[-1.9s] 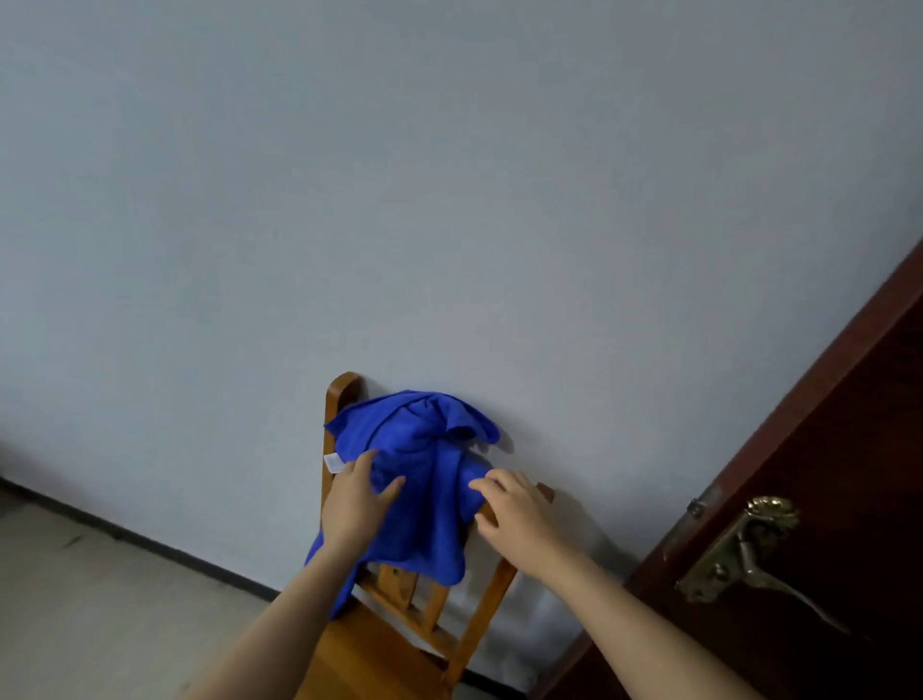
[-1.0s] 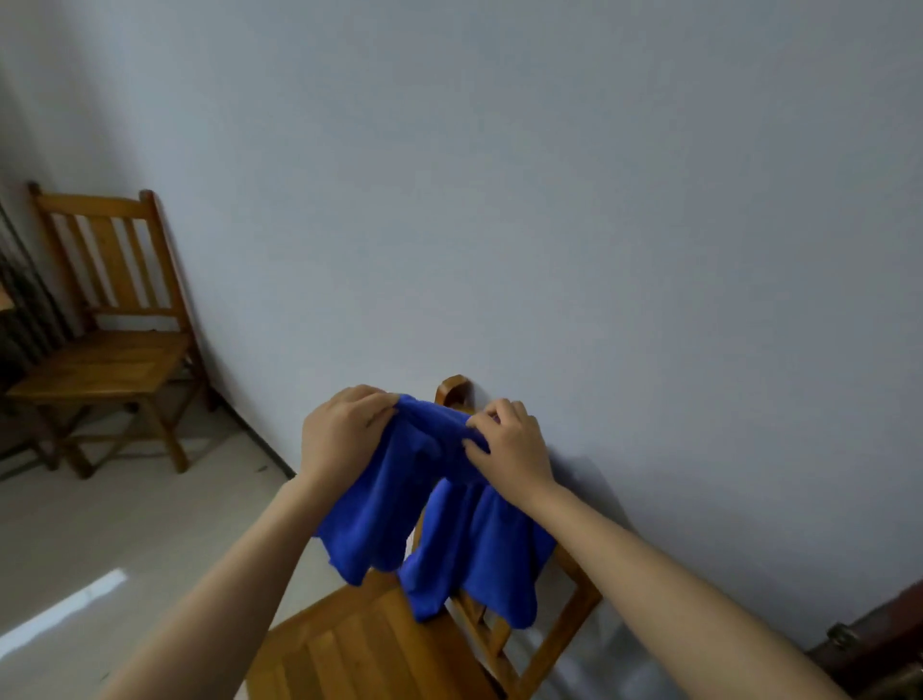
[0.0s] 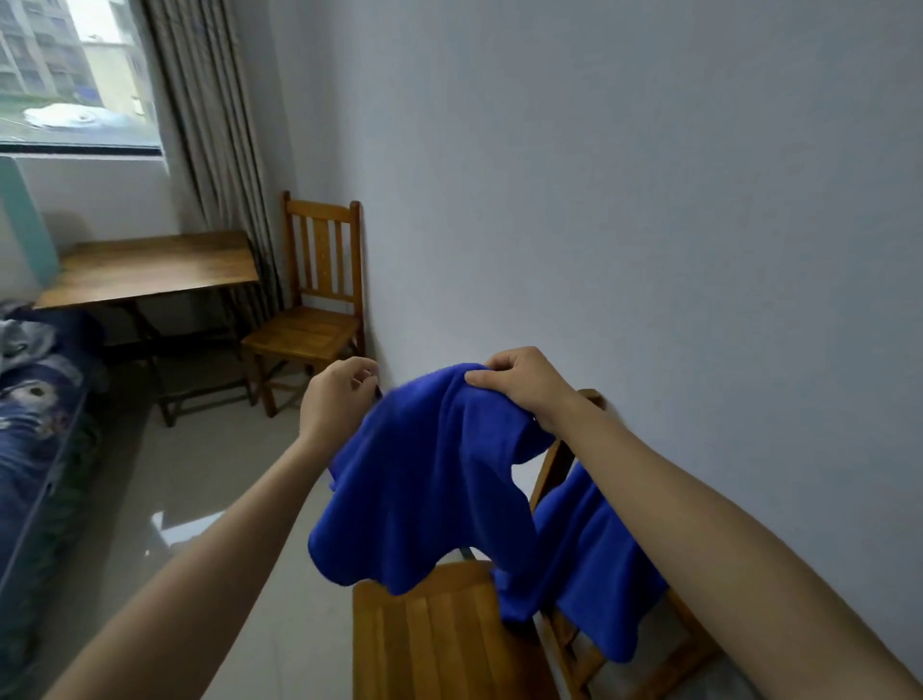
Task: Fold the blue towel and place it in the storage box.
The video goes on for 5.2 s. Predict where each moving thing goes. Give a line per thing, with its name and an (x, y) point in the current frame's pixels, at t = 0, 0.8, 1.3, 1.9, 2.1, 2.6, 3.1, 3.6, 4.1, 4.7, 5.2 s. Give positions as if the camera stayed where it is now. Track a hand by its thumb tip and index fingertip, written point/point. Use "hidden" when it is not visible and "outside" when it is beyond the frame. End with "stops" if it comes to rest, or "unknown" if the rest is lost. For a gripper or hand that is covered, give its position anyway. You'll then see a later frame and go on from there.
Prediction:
blue towel: (425, 476) (412, 481) (405, 531) (403, 498) (416, 507) (453, 555) (416, 514) (445, 562) (414, 498) (397, 472) (401, 396)
left hand: (370, 375)/(373, 366) (399, 407)/(407, 402) (400, 368)/(407, 367) (382, 357)/(391, 363) (362, 399)/(374, 407) (437, 432)/(447, 431) (419, 423)/(425, 422) (440, 403)/(442, 407) (360, 340)/(360, 340) (275, 318)/(275, 319) (263, 268)/(262, 269)
right hand: (467, 375)/(474, 389) (459, 387)/(487, 396) (450, 377)/(464, 398) (419, 463)/(433, 471) (449, 419)/(454, 422) (448, 411)/(439, 412) (482, 404)/(473, 399) (452, 425)/(448, 428) (497, 485)/(501, 484) (546, 370)/(552, 367) (572, 291)/(574, 291)

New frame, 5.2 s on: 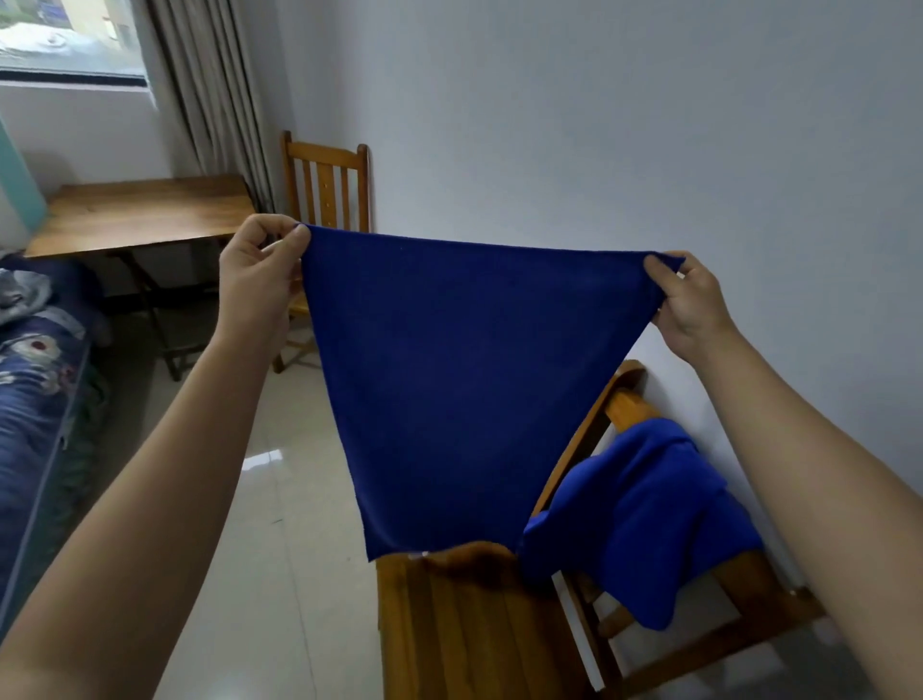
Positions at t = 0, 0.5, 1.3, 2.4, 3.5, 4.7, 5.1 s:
blue towel: (454, 375) (515, 525) outside (466, 697) (464, 671) (460, 659) (456, 653)
left hand: (302, 228)/(303, 229) (266, 432)/(272, 442) outside (366, 641)/(364, 638) (372, 610)/(377, 610) (368, 624)/(366, 609) (355, 592)/(357, 590)
right hand: (644, 260)/(647, 260) (681, 391)/(697, 398) (630, 687)/(637, 695) (527, 632)/(536, 619) (519, 586)/(511, 581) (519, 599)/(518, 577) (508, 552)/(509, 552)

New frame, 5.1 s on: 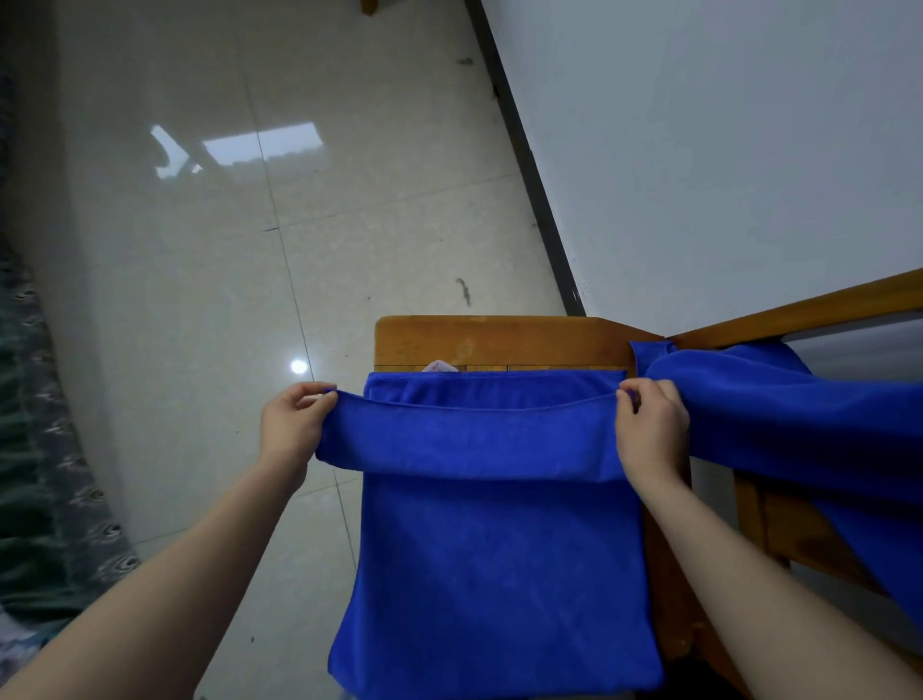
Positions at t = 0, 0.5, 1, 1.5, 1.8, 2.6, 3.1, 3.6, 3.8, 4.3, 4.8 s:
blue towel: (493, 534) (496, 517) (493, 521) (445, 359) (387, 255) (409, 214) (482, 494) (501, 558) (497, 548) (494, 536) (488, 499)
left hand: (333, 392)/(337, 388) (362, 393)/(363, 369) (334, 401)/(339, 394) (114, 315)/(79, 314) outside outside (262, 601)/(273, 574) (302, 681)/(296, 669) (304, 639)/(295, 631) (310, 509)/(308, 509) (323, 442)/(319, 441)
right hand: (628, 387)/(626, 383) (630, 415)/(617, 388) (610, 383)/(605, 374) (759, 256)/(779, 248) outside outside (697, 577)/(719, 605) (667, 633)/(681, 653) (660, 593)/(674, 610) (658, 490)/(668, 490) (638, 437)/(648, 434)

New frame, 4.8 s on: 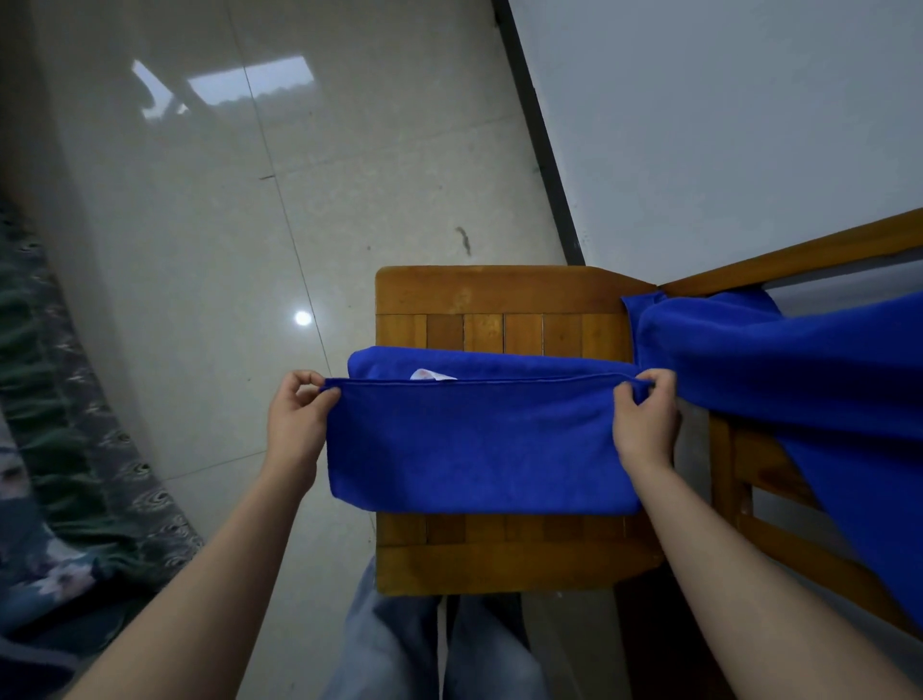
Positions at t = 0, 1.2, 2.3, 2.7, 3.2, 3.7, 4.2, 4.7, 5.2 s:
blue towel: (483, 437) (484, 386) (512, 454) (467, 440) (453, 458) (461, 453) (463, 448) (469, 524) (476, 542)
left hand: (331, 387)/(328, 386) (356, 304)/(337, 285) (423, 463)/(406, 414) (389, 432)/(395, 411) (399, 423)/(364, 391) (458, 427)/(435, 378) (448, 451)/(425, 385) (431, 612)/(453, 561) (436, 601)/(449, 568)
right hand: (624, 382)/(634, 379) (612, 339)/(638, 341) (580, 490)/(602, 498) (422, 473)/(432, 465) (457, 457)/(458, 432) (475, 434)/(503, 381) (493, 464)/(499, 413) (505, 621)/(494, 556) (522, 581)/(517, 584)

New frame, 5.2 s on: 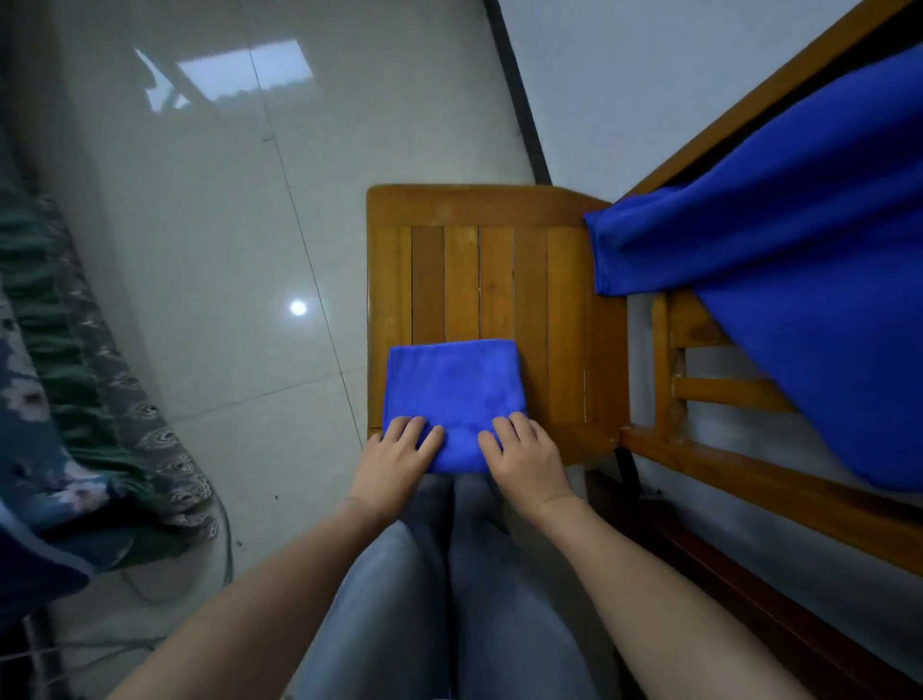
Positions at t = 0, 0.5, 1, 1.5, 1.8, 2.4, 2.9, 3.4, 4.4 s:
blue towel: (454, 401) (556, 182) hidden hidden hidden hidden hidden hidden hidden
left hand: (420, 454)/(431, 425) (441, 243)/(471, 199) unknown
right hand: (495, 431)/(490, 431) (670, 179)/(652, 190) unknown

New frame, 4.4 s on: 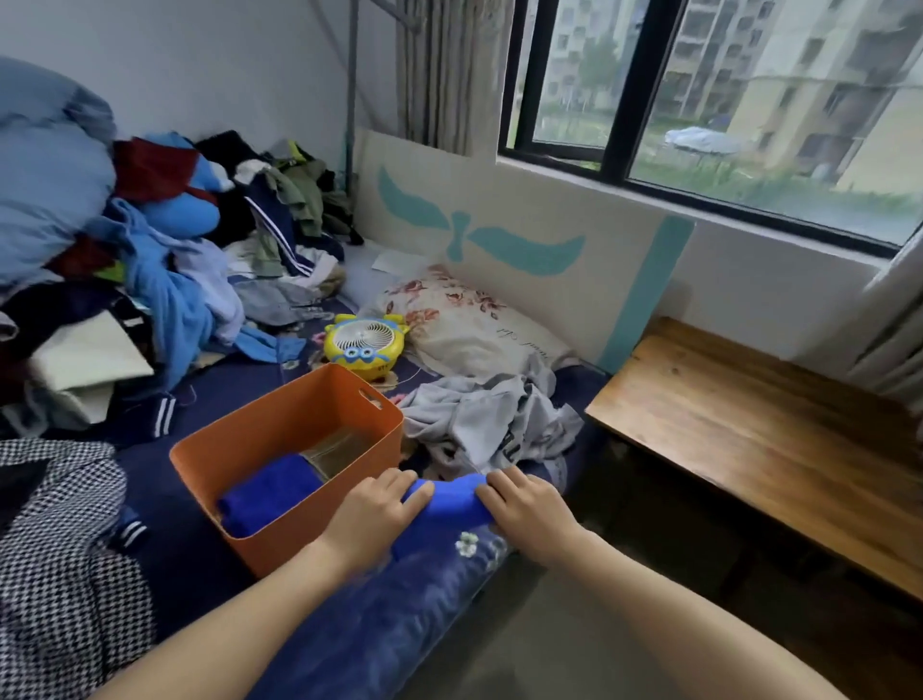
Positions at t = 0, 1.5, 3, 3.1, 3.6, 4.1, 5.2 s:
blue towel: (447, 512) (325, 409) (355, 447) (355, 447) (355, 447) (355, 447) hidden
left hand: (382, 541)/(423, 486) (321, 469)/(324, 440) (303, 364)/(300, 347) (301, 349)/(297, 330) (274, 326)/(256, 323) (248, 675)/outside unknown
right hand: (492, 503)/(491, 493) (358, 406)/(369, 412) (396, 365)/(385, 351) (389, 345)/(385, 332) (386, 321)/(372, 306) (307, 459)/(283, 456) unknown

